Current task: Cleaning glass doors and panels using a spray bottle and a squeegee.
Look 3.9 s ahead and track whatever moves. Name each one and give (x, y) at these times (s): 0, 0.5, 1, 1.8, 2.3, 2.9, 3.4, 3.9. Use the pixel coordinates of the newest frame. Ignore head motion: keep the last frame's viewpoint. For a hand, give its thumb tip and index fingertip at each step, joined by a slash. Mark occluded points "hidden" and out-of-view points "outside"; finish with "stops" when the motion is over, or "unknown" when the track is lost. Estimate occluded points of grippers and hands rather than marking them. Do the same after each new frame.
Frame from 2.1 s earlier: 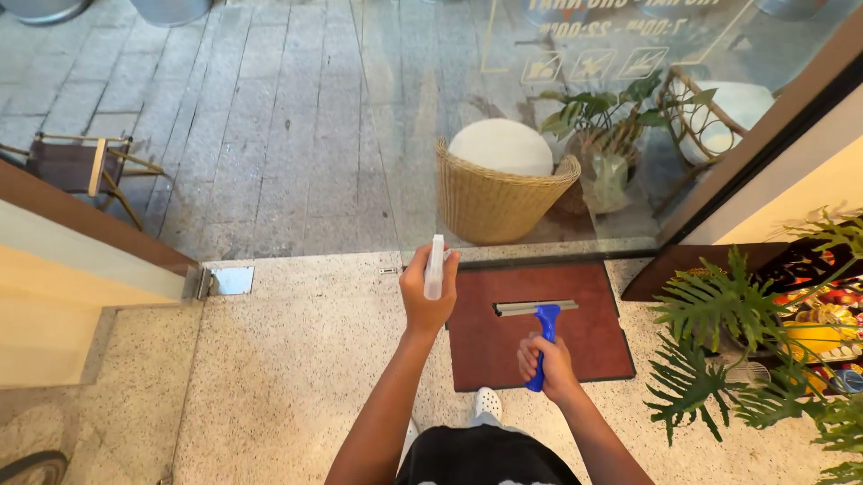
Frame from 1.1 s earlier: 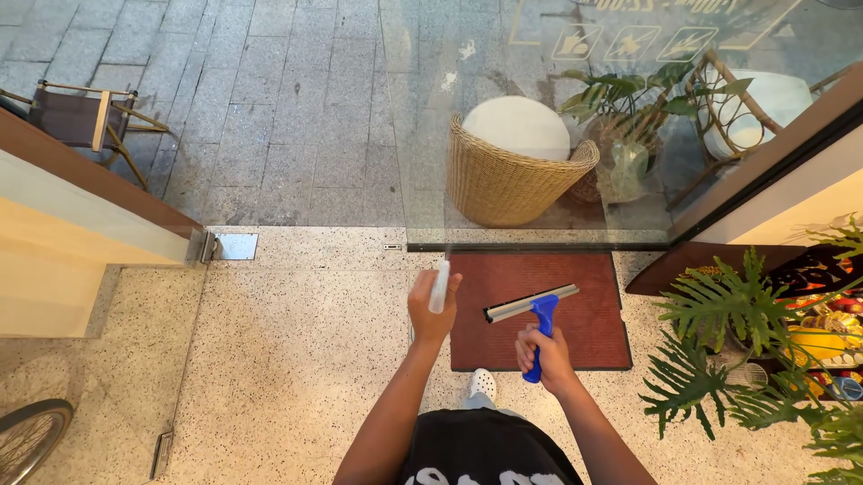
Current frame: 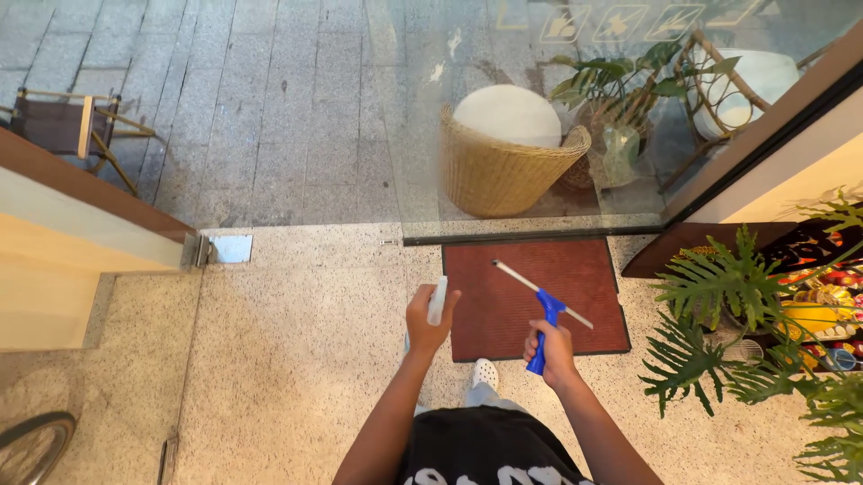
spray bottle of blue cleaner: (436, 304) (477, 251) (508, 181) (445, 150) (265, 119) (251, 79) (317, 69) (360, 115)
blue-handled squeegee: (550, 309) (571, 303) (623, 266) (699, 4) outside outside outside outside
left hand: (458, 293)/(443, 296) (513, 228)/(490, 230) (550, 144)/(523, 139) (482, 116)/(457, 107) (293, 86)/(285, 84) (278, 60)/(275, 54) (347, 50)/(344, 45) (378, 95)/(377, 95)
right hand: (532, 322)/(538, 336) (552, 317)/(556, 324) (606, 279)/(602, 285) (676, 55)/(647, 70) outside outside outside outside

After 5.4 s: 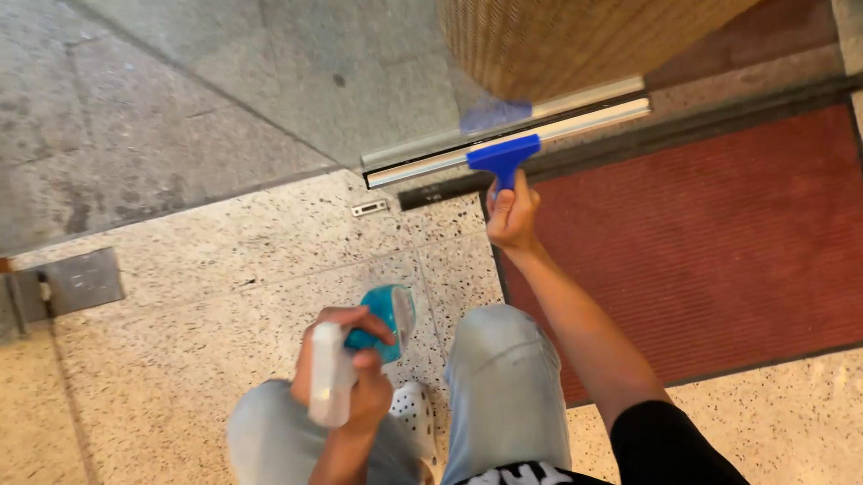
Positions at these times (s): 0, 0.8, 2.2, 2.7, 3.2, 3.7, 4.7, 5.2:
spray bottle of blue cleaner: (361, 345) (382, 340) hidden hidden (129, 380) (263, 336) hidden hidden
blue-handled squeegee: (503, 156) (477, 193) hidden hidden (441, 177) (436, 211) hidden hidden
left hand: (369, 343)/(357, 309) (383, 362)/(364, 331) unknown
right hand: (500, 188)/(492, 174) (482, 208)/(483, 215) unknown

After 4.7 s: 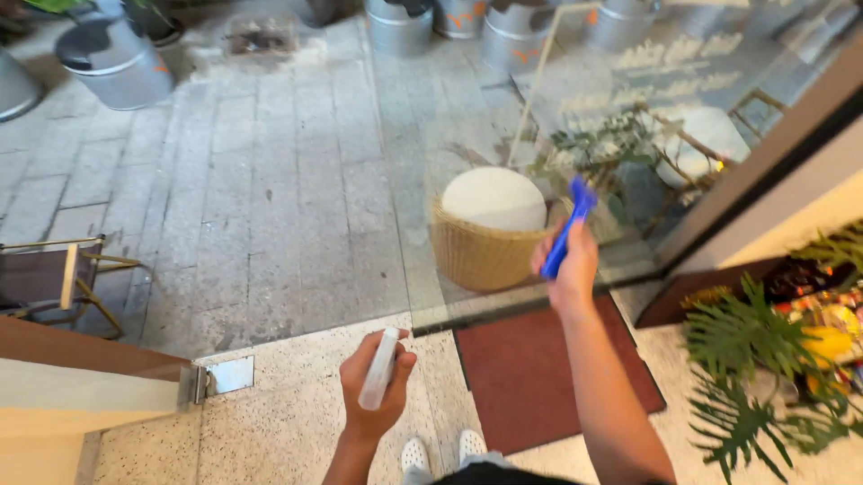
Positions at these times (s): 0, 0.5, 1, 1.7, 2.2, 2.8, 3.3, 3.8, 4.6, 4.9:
spray bottle of blue cleaner: (380, 370) (429, 287) (427, 266) (251, 339) (100, 386) (246, 352) (307, 325) (315, 308) (297, 299) (231, 336)
blue-handled squeegee: (580, 202) (628, 165) (662, 142) (501, 56) (192, 200) outside hidden hidden (512, 181) (324, 271)
left hand: (415, 352)/(403, 334) (465, 265)/(446, 250) (457, 244)/(443, 237) (280, 314)/(274, 308) (104, 354)/(112, 342) (254, 331)/(252, 318) (318, 298)/(310, 285) (324, 284)/(316, 271) (302, 279)/(299, 266) (221, 324)/(223, 304)
right hand: (579, 222)/(558, 233) (621, 191)/(595, 192) (655, 174)/(624, 174) (530, 24)/(504, 39) (200, 219)/(193, 237) outside unknown

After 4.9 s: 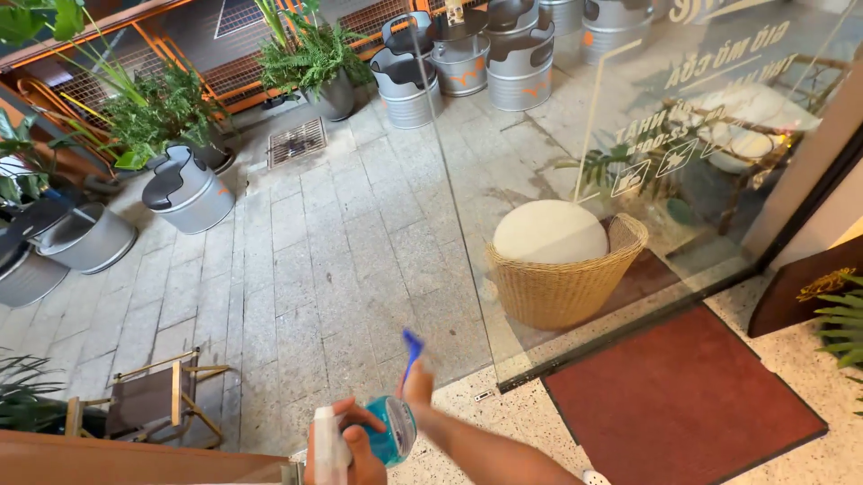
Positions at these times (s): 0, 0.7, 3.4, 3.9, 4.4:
spray bottle of blue cleaner: (364, 436) (380, 449) (390, 412) (390, 415) (420, 371)
blue-handled squeegee: (413, 345) (509, 241) hidden hidden outside
left hand: (356, 427)/(347, 403) (373, 438)/(368, 410) (381, 389)/(372, 376) (379, 397)/(372, 381) (418, 353)/(405, 344)
right hand: (426, 350)/(410, 374) (514, 272)/(486, 291) unknown

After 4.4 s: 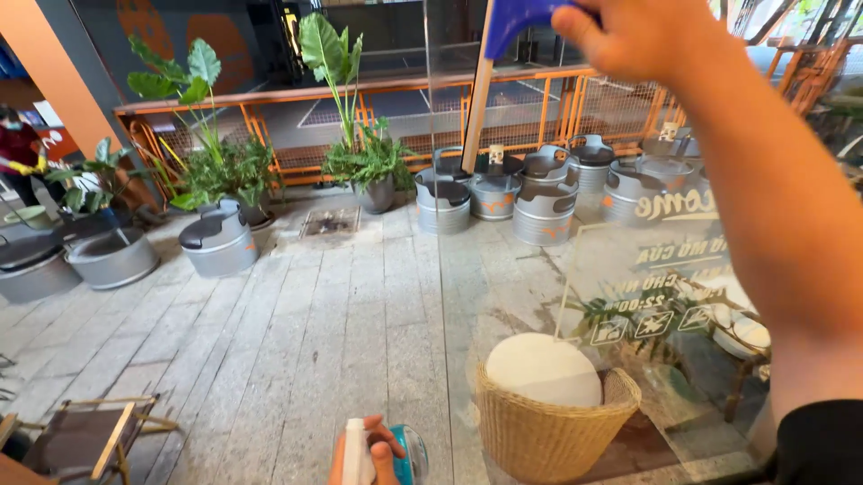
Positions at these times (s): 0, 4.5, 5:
blue-handled squeegee: (510, 22) outside (315, 389)
right hand: (573, 30)/(581, 24) outside/(397, 0) (311, 427)/(306, 445)

